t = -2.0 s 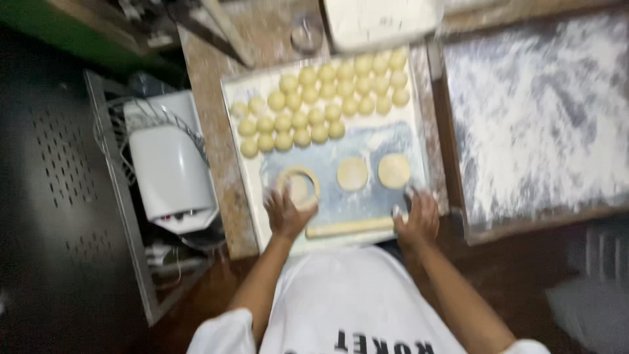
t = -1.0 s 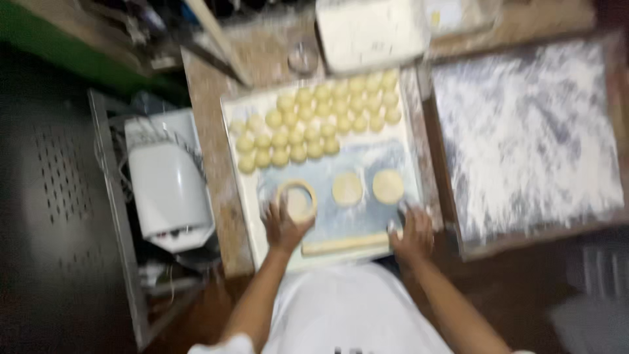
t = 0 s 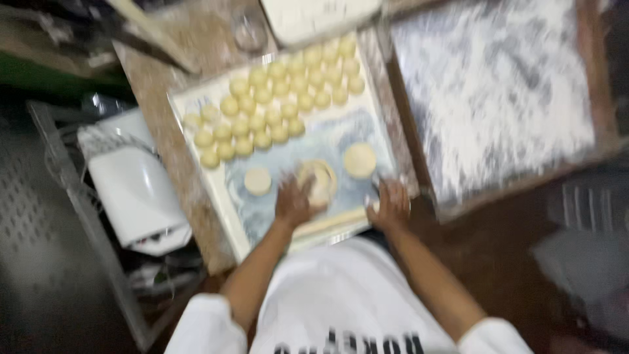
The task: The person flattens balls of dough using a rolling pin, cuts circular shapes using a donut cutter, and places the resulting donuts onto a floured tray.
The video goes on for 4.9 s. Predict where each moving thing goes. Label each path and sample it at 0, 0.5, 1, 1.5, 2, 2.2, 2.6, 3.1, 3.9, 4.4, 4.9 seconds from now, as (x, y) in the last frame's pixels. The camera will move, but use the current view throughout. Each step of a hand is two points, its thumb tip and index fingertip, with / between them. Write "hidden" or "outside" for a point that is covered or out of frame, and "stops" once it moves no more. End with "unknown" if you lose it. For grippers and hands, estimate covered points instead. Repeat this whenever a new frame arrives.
wooden ring mold: (314, 183) (320, 204) (323, 189) (311, 172) (304, 185) (312, 196) (303, 169) (370, 177) (354, 151) (373, 167) (366, 192)
flat dough donut: (316, 184) (322, 203) (330, 189) (322, 166) (309, 178) (320, 189) (314, 159) (340, 160) stops
flat dough donut: (360, 160) (360, 160) (360, 160) (360, 160) (360, 160) (360, 160) (360, 160) (369, 176) (357, 145) (380, 163) (374, 187)
left hand: (334, 213)/(320, 179) (330, 213)/(314, 183) (330, 203)/(313, 170) (334, 198)/(307, 170) (326, 217)/(312, 187) (327, 212)/(309, 183) (332, 209)/(306, 176) (378, 203)/(370, 167) (378, 187)/(363, 154) (384, 195)/(378, 160) (372, 201)/(363, 168)
right hand: (368, 213)/(380, 195) (366, 216)/(376, 197) (368, 210)/(378, 193) (370, 212)/(378, 196) (369, 222)/(379, 207) (369, 219)/(379, 204) (366, 220)/(378, 203) (371, 215)/(382, 207) (372, 215)/(383, 197) (370, 218)/(380, 202) (370, 230)/(381, 208)

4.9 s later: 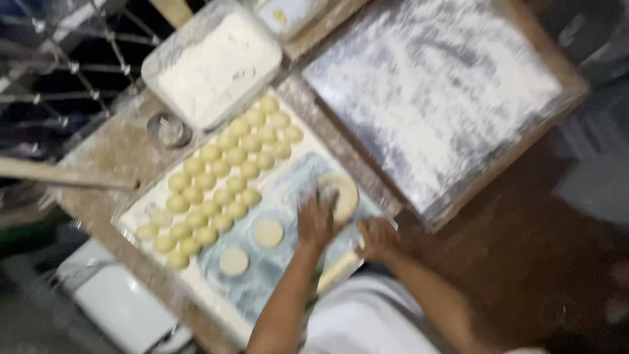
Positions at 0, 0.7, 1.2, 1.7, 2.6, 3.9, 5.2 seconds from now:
wooden ring mold: (335, 198) (307, 174) (329, 185) (293, 175) (292, 208) (239, 240) (258, 296)
flat dough donut: (234, 262) (234, 262) (234, 262) (234, 262) (234, 262) (231, 244) (235, 228)
flat dough donut: (267, 232) (267, 232) (267, 232) (267, 232) (290, 214) (271, 205) (271, 205)
flat dough donut: (336, 197) (308, 168) (330, 189) (320, 160) stops
left hand: (344, 203)/(322, 175) (339, 200)/(306, 176) (343, 196)/(316, 168) (316, 197)/(274, 179) (312, 214)/(275, 199) (266, 240)/(214, 248) (155, 117)/(152, 118)
right hand: (354, 232)/(358, 204) (351, 230)/(354, 211) (348, 223)/(354, 205) (352, 218)/(357, 204) stops

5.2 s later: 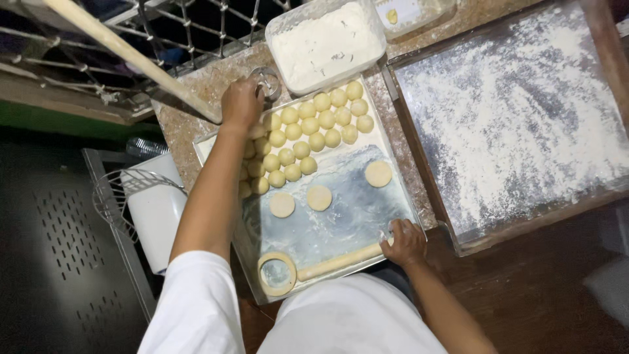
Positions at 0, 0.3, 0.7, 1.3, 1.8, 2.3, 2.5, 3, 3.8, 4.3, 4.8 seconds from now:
small metal hole-cutter nozzle: (264, 86) (266, 117) (268, 165) (270, 221) (275, 215) (277, 212) (279, 209) (275, 215) (317, 203) (325, 199) (380, 175)
left hand: (258, 92)/(255, 93) (260, 85)/(258, 89) (260, 81)/(258, 84) (262, 224)/(264, 219) (270, 217)/(275, 210) (272, 213)/(278, 207) (274, 212)/(280, 206) (268, 215)/(275, 208) (315, 202)/(320, 200) (322, 198)/(329, 196) (382, 175)/(385, 176)

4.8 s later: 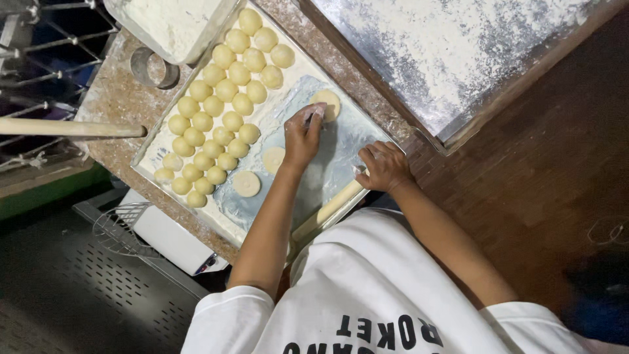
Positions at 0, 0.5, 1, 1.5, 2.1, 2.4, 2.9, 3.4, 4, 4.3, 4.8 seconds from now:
flat dough donut: (274, 159) (274, 159) (274, 159) (274, 159) (286, 156) (282, 154) (283, 155) (284, 162) (293, 163) (295, 162) (302, 154)
flat dough donut: (326, 104) (326, 104) (326, 104) (326, 104) (326, 103) (326, 102) (333, 118) (334, 129) (334, 130) (324, 130) (316, 152)
small metal hole-cutter nozzle: (322, 109) (323, 109) (325, 110) (337, 156) (344, 153) stops
left hand: (319, 111)/(325, 109) (323, 105)/(330, 105) (323, 110)/(329, 106) (342, 168)/(345, 158) (296, 162)/(287, 148) (294, 168)/(282, 151) (284, 166)/(268, 150) (282, 170)/(269, 161) (293, 168)/(285, 150) (287, 169)/(285, 152) (303, 154)/(302, 142)
right hand: (355, 166)/(366, 160) (356, 166)/(365, 158) (357, 169)/(366, 158) (355, 148)/(352, 134) (336, 119)/(323, 91) (336, 114)/(321, 92) (340, 122)/(333, 111) (333, 128)/(324, 122) (336, 134)/(324, 124) (330, 129)/(316, 122) (319, 136)/(294, 139)

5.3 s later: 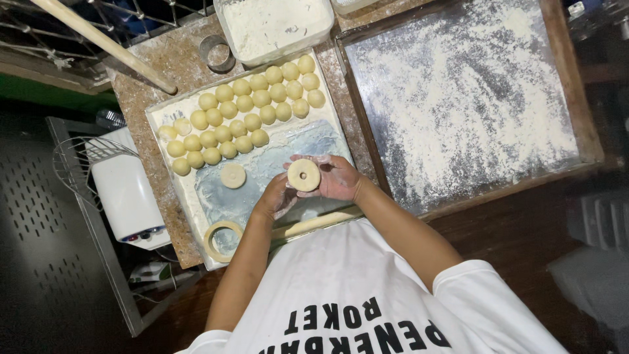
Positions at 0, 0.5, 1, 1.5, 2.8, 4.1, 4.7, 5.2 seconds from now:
flat dough donut: (284, 179) (281, 180) (268, 189) (265, 194) (354, 126) (387, 57) (384, 54) (389, 51)
flat dough donut: (304, 175) (321, 152) (374, 68) (360, 59) stops
left hand: (298, 178)/(303, 173) (282, 181)/(278, 165) (268, 178)/(262, 177) (267, 182)/(259, 182) (309, 130)/(307, 120) (273, 167)/(275, 156) (231, 185)/(218, 175) (237, 185)/(222, 172)
right hand: (319, 159)/(292, 156) (339, 136)/(314, 130) (383, 58)/(377, 56) (352, 71)/(358, 47) (387, 106)/(367, 104) (385, 62)/(378, 43) (379, 63)/(383, 43) (295, 182)/(288, 166)

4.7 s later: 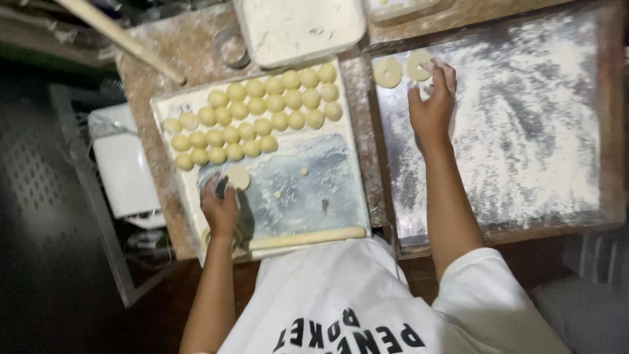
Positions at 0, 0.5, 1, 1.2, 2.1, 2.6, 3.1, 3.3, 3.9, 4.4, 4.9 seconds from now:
flat dough donut: (238, 178) (240, 172) (260, 182) (258, 183) (236, 193) (246, 189) (262, 171) (297, 155) (459, 70) (463, 53) (453, 55)
left hand: (232, 184)/(221, 171) (240, 180)/(225, 164) (261, 190)/(253, 178) (258, 189)/(254, 183) (215, 190)/(232, 179) (228, 187)/(244, 177) (243, 166)/(256, 159) (278, 146)/(292, 135) (259, 175)/(270, 161) (249, 185)/(257, 169) (255, 180)/(261, 166)
right hand: (413, 86)/(422, 64) (299, 189)/(294, 172) (286, 202)/(281, 195) (283, 204)/(281, 197) (271, 185)/(259, 178) (320, 79)/(311, 70) outside (370, 87)/(352, 82) (486, 69)/(474, 60) (452, 63)/(472, 39) (446, 65)/(453, 43)

